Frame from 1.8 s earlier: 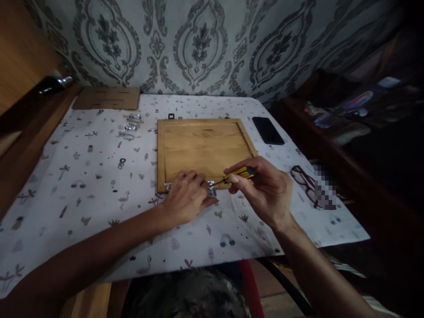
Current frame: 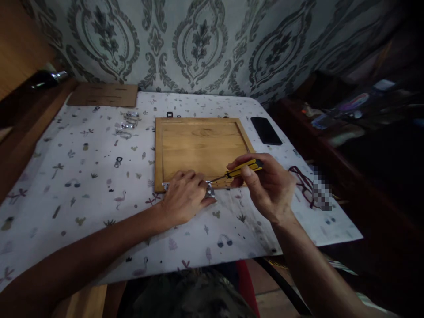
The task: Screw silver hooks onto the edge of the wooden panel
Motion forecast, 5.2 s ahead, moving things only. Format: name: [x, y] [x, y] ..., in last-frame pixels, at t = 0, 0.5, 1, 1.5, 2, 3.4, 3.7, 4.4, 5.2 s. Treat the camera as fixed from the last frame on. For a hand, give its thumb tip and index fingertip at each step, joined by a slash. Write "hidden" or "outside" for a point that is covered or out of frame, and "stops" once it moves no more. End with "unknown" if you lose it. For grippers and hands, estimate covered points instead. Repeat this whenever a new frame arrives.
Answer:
yellow and black screwdriver: [240, 170] [235, 172] [232, 169] [232, 171] [233, 172] [230, 172] [233, 174] stops
right hand: [240, 167]/[237, 163] [224, 173]/[226, 172] [233, 170]/[225, 161] [231, 173]/[229, 165] [231, 175]/[228, 169] [225, 169]/[224, 168] [232, 170]/[230, 169] [240, 166]/[237, 165] [231, 167]/[239, 171]

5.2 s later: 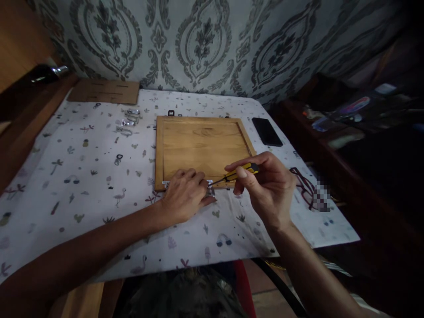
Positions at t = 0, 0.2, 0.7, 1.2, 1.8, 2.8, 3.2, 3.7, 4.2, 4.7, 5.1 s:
yellow and black screwdriver: [237, 173] [234, 174] [235, 173] [236, 176] [234, 175] [244, 177] [238, 172] [238, 172] [235, 173] [262, 180] [263, 187]
left hand: [214, 199]/[201, 188] [214, 200]/[201, 189] [215, 200]/[202, 188] [214, 200]/[201, 188] [214, 200]/[202, 188] [214, 199]/[202, 189] [214, 200]/[202, 188] [214, 200]/[201, 188] [213, 199]/[202, 188] [183, 161]/[184, 166] [131, 147]/[134, 152]
right hand: [234, 167]/[241, 171] [234, 176]/[227, 167] [231, 171]/[234, 168] [230, 176]/[231, 172] [225, 176]/[224, 174] [239, 172]/[237, 169] [237, 167]/[235, 169] [237, 169]/[235, 169] [225, 171]/[231, 175] [263, 172]/[260, 175] [267, 180]/[262, 180]

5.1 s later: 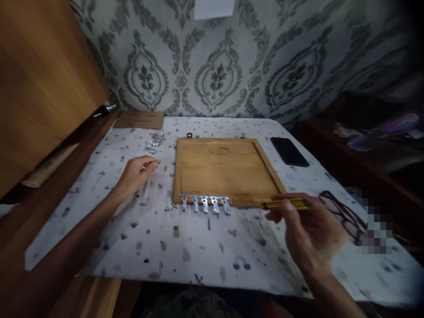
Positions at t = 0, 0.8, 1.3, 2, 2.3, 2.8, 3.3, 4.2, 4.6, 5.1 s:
yellow and black screwdriver: [277, 205] [217, 229] [195, 225] [198, 225] [198, 225] [199, 224] [206, 216] [255, 234] [272, 272] [272, 249]
silver metal hook: [151, 150] [151, 150] [151, 150] [148, 153] [147, 154] [147, 157] [147, 155] [228, 219] [245, 266] [245, 232]
left hand: [157, 163]/[158, 167] [147, 150]/[144, 144] [146, 150]/[144, 145] [147, 153]/[145, 147] [147, 153]/[145, 148] [143, 156]/[143, 157] [147, 146]/[145, 151] [216, 213]/[218, 213] [236, 253]/[235, 259] [230, 216]/[239, 225]
right hand: [279, 197]/[277, 199] [201, 201]/[197, 210] [180, 196]/[177, 208] [185, 202]/[182, 211] [185, 203]/[181, 211] [189, 200]/[183, 209] [193, 192]/[187, 201] [234, 218]/[231, 218] [248, 269]/[246, 266] [244, 237]/[250, 242]

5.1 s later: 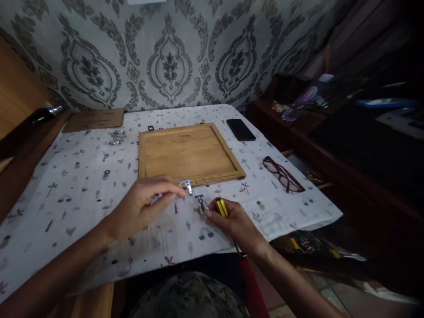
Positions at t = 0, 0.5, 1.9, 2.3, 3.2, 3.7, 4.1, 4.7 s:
yellow and black screwdriver: [224, 213] [224, 211] [214, 193] stops
silver metal hook: [201, 205] [202, 202] [198, 184] [198, 185] stops
left hand: [177, 193]/[187, 199] outside [179, 179]/[191, 188] [181, 182]/[191, 188] [184, 190]/[193, 186] [186, 192]/[193, 187] [185, 191]/[192, 189] [200, 196]/[193, 186]
right hand: [201, 210]/[210, 214] [202, 208]/[209, 211] [195, 190]/[201, 192] [198, 191]/[202, 192] [198, 192]/[204, 200] [200, 194]/[207, 203] [200, 192]/[207, 202] [200, 190]/[207, 201]

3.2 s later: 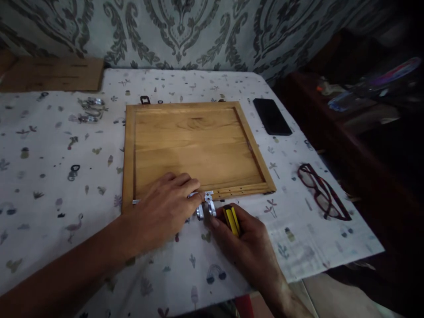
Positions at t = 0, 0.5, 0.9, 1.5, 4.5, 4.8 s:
left hand: [187, 204]/[200, 200] [190, 207]/[201, 201] [189, 208]/[199, 203] [212, 222]/[201, 201] [212, 214]/[205, 202] [208, 213]/[201, 199]

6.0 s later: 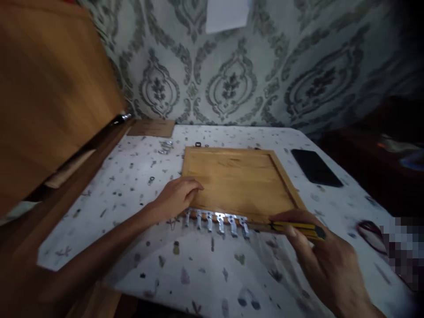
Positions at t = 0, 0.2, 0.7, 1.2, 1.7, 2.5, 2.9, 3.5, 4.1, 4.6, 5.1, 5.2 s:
left hand: [191, 189]/[200, 191] [163, 174]/[171, 174] [154, 163]/[152, 158] [155, 163]/[153, 156] [180, 180]/[181, 180] [239, 218]/[240, 221] [238, 216]/[239, 218] [240, 218]/[241, 220] [237, 218]/[239, 221] [235, 219]/[241, 224] [229, 208]/[233, 216] [217, 211]/[232, 222]

